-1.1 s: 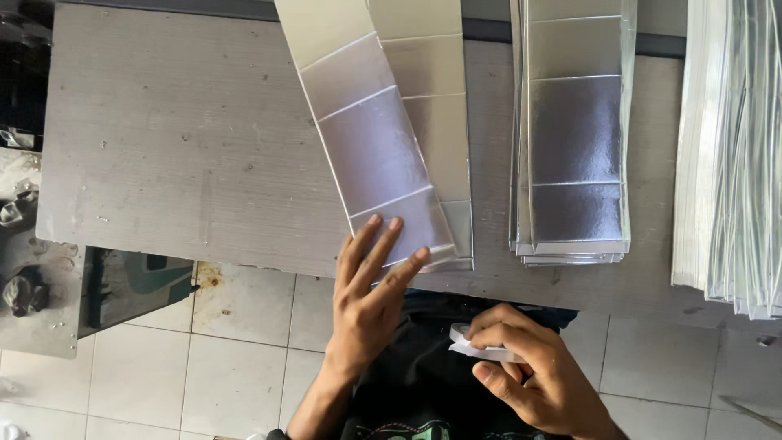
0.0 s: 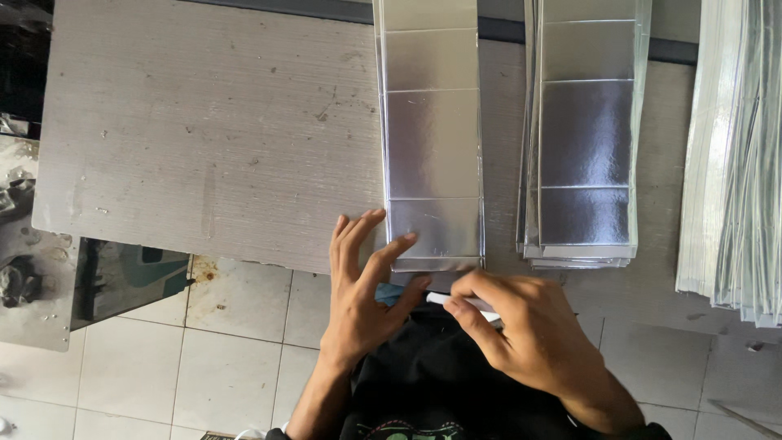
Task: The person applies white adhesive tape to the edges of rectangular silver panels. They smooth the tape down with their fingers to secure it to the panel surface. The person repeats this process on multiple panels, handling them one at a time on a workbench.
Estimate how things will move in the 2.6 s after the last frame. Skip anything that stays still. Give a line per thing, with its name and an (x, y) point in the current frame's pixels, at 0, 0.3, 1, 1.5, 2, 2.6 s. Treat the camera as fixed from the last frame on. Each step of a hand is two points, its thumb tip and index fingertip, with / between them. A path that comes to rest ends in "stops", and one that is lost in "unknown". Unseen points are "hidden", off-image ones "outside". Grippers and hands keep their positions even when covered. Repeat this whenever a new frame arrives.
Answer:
white adhesive tape strip: (470, 307) (408, 267) (397, 259) (399, 263) (455, 262) (455, 260)
left hand: (427, 273)/(411, 237) (409, 268)/(404, 244) (378, 260)/(400, 244) (388, 261)/(398, 241) (393, 259)/(403, 244) (395, 261)/(406, 244)
right hand: (451, 303)/(461, 309) (413, 259)/(426, 274) (404, 252)/(419, 267) (405, 260)/(414, 240) (479, 269)/(500, 267) (479, 258)/(500, 267)

